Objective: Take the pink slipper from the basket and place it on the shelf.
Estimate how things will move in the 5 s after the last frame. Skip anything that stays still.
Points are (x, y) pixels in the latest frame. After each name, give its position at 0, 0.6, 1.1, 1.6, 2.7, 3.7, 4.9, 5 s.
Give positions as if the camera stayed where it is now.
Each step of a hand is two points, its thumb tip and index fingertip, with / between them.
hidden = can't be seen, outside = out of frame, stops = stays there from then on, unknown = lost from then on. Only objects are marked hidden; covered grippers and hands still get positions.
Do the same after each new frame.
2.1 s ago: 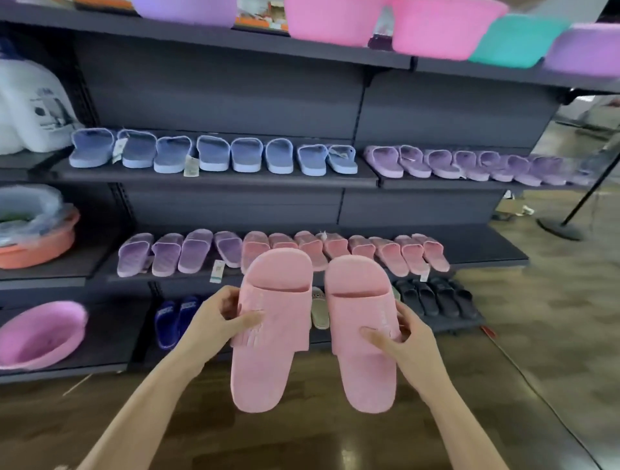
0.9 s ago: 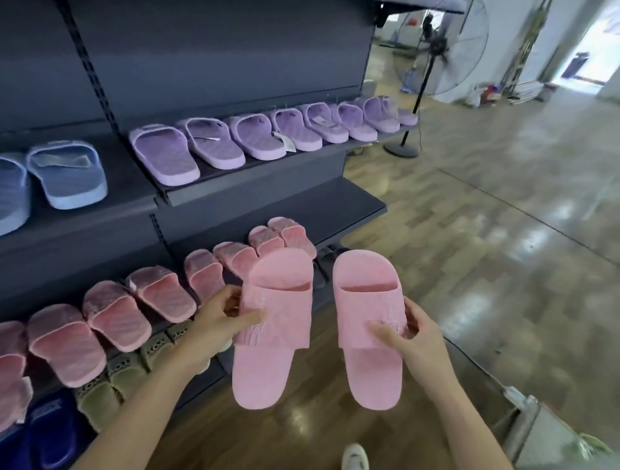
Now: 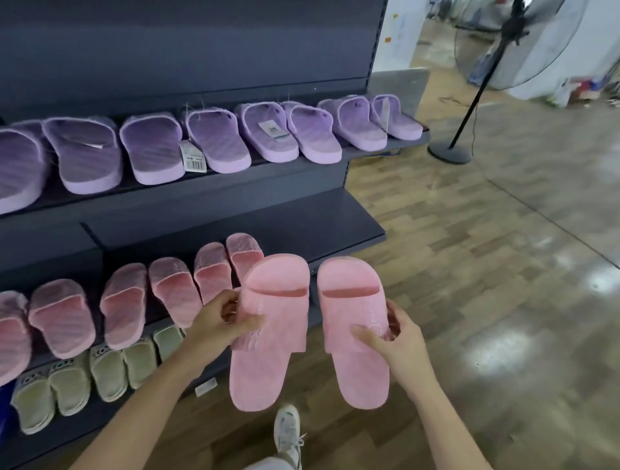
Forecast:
pink quilted slipper: (269, 331) (288, 266) (289, 253) (280, 247) (281, 247) (281, 247) hidden hidden
pink quilted slipper: (354, 331) (339, 250) (323, 242) (313, 239) (315, 238) (315, 238) hidden hidden
left hand: (274, 323)/(255, 299) (281, 249)/(274, 244) (283, 236)/(275, 240) (276, 229)/(269, 226) (283, 243)/(275, 229) outside/(120, 452) unknown
right hand: (347, 328)/(370, 296) (337, 241)/(344, 237) (316, 231)/(326, 235) (311, 226)/(311, 227) (352, 233)/(347, 220) (268, 349)/(236, 320) unknown

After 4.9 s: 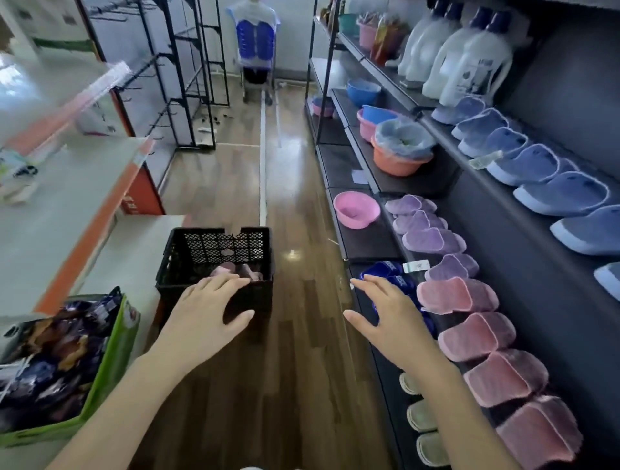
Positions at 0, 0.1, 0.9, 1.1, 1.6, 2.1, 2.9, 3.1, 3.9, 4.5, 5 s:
pink quilted slipper: (224, 270) (224, 270) (224, 270) (224, 270) (224, 270) (224, 270) (224, 270) (224, 270) (221, 282) (204, 262) (190, 202)
pink quilted slipper: (249, 272) (249, 272) (249, 272) (249, 272) (249, 272) (249, 272) (249, 272) (249, 272) (251, 278) (239, 260) (221, 201)
left hand: (256, 308)/(249, 279) (252, 294)/(245, 269) (157, 182)/(158, 179) (159, 171)/(162, 169) (167, 147)/(166, 149) (177, 150)/(175, 156) (212, 242)/(213, 239) (216, 262)/(215, 260) (223, 279)/(213, 280) (208, 262)/(197, 264) (193, 203)/(182, 202)
right hand: (344, 308)/(349, 275) (336, 289)/(339, 260) (231, 190)/(235, 173) (223, 179)/(228, 165) (220, 153)/(224, 143) (221, 157)/(224, 151) (239, 242)/(245, 239) (244, 262)/(250, 259) (250, 280)/(255, 276) (241, 265)/(245, 259) (225, 206)/(229, 198)

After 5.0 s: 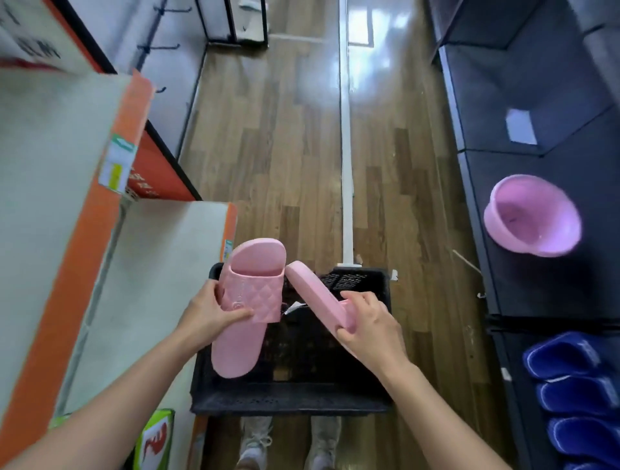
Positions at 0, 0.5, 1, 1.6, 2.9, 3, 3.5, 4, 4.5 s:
pink quilted slipper: (249, 305) (171, 169) hidden hidden hidden hidden hidden hidden hidden
pink quilted slipper: (325, 304) (398, 201) hidden hidden hidden hidden hidden hidden hidden
left hand: (257, 311)/(230, 294) (155, 175)/(130, 147) unknown
right hand: (336, 323)/(341, 287) (425, 223)/(436, 132) unknown

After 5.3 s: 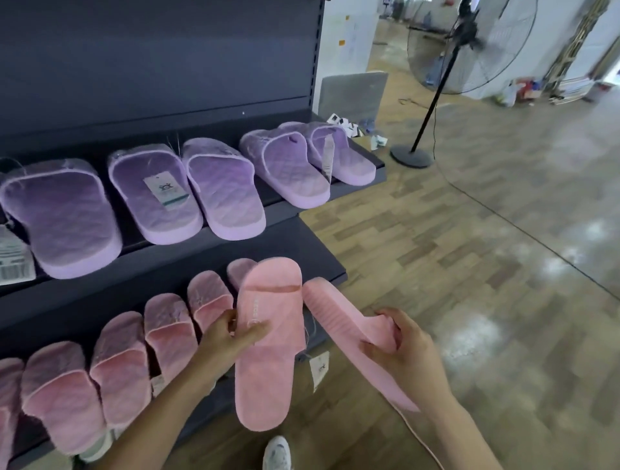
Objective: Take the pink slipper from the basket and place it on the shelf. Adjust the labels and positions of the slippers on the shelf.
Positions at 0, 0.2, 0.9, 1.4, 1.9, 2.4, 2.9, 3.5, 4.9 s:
pink quilted slipper: (268, 341) (276, 321) (283, 287) (278, 283) (288, 276) stops
pink quilted slipper: (358, 339) (355, 317) (329, 270) (299, 266) (312, 264) stops
white slipper label with logo: (328, 158) (328, 158) (328, 158) (328, 158) (328, 158) (328, 158) (328, 158) (328, 158) (282, 170)
left hand: (275, 320)/(261, 306) (284, 288)/(269, 287) (287, 258)/(275, 266) (287, 261)/(268, 261) (289, 255)/(279, 245) (312, 248)/(306, 226) (361, 227)/(332, 203) (353, 168)/(334, 158) (278, 185)/(274, 155)
right hand: (362, 344)/(374, 315) (357, 311)/(364, 288) (330, 257)/(337, 247) (304, 262)/(304, 240) (326, 254)/(322, 233) (353, 253)/(344, 227) (401, 218)/(382, 189) (368, 173)/(357, 147) (338, 155)/(323, 144)

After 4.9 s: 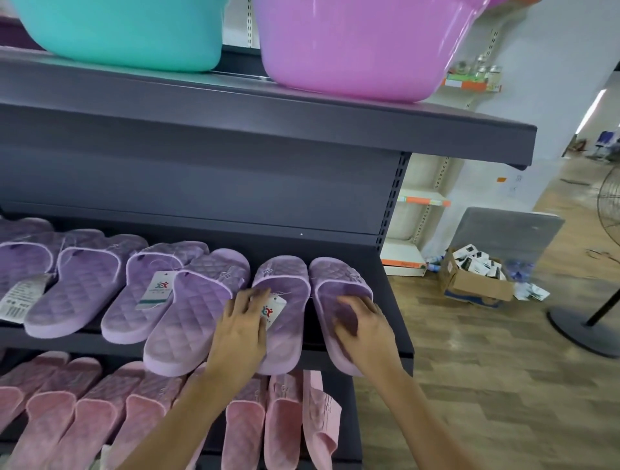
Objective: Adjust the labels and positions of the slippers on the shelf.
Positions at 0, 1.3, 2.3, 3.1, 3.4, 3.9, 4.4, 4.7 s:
purple quilted slipper: (281, 315) (304, 287) (311, 274) stops
purple quilted slipper: (342, 310) (348, 292) (357, 279) stops
purple quilted slipper: (147, 293) (147, 293) (147, 293) (147, 293) (147, 293) (147, 293) (159, 295) (160, 294)
purple quilted slipper: (196, 311) (196, 311) (196, 311) (196, 311) (196, 311) (196, 311) (221, 310) (225, 300)
white slipper label with logo: (271, 310) hidden hidden (299, 271) stops
left hand: (255, 326)/(267, 293) (301, 255)/(304, 244) (309, 257)/(304, 237) (215, 304)/(215, 280) (156, 286)/(164, 262) (158, 252)/(174, 240) (165, 246)/(191, 250) (169, 242)/(188, 245)
right hand: (337, 321)/(336, 299) (362, 259)/(365, 251) (363, 270)/(379, 248) (275, 308)/(277, 276) (221, 297)/(229, 265) (172, 271)/(217, 258) (219, 274)/(222, 259) (221, 265)/(226, 251)

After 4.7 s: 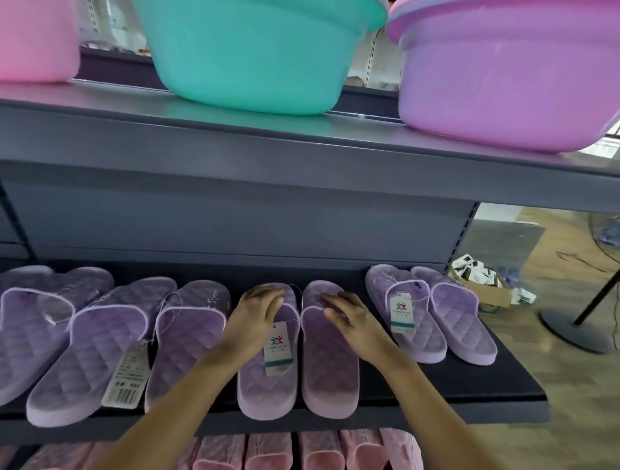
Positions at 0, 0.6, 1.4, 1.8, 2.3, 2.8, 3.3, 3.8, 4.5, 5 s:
purple quilted slipper: (268, 351) (291, 328) (294, 314) stops
purple quilted slipper: (329, 349) (343, 328) (340, 314) (341, 311) stops
white slipper label with barcode: (127, 377) (127, 377) (127, 377) (127, 377) (127, 377) (127, 377) (127, 377) (128, 377) (125, 345) (97, 342)
left hand: (284, 293)/(284, 291) (297, 279)/(298, 280) (300, 269)/(297, 280) (294, 277)/(289, 262) (237, 303)/(232, 286) (130, 309)/(138, 290) (96, 329)/(130, 295) (95, 343)/(129, 297) (98, 343)/(111, 297) (63, 332)/(86, 309)
right hand: (324, 311)/(320, 294) (337, 291)/(330, 278) (334, 279)/(330, 268) (337, 298)/(339, 269) (315, 311)/(315, 275) (225, 307)/(231, 272) (149, 338)/(176, 304) (109, 416)/(119, 337) (130, 345)/(141, 335) (109, 353)/(99, 343)

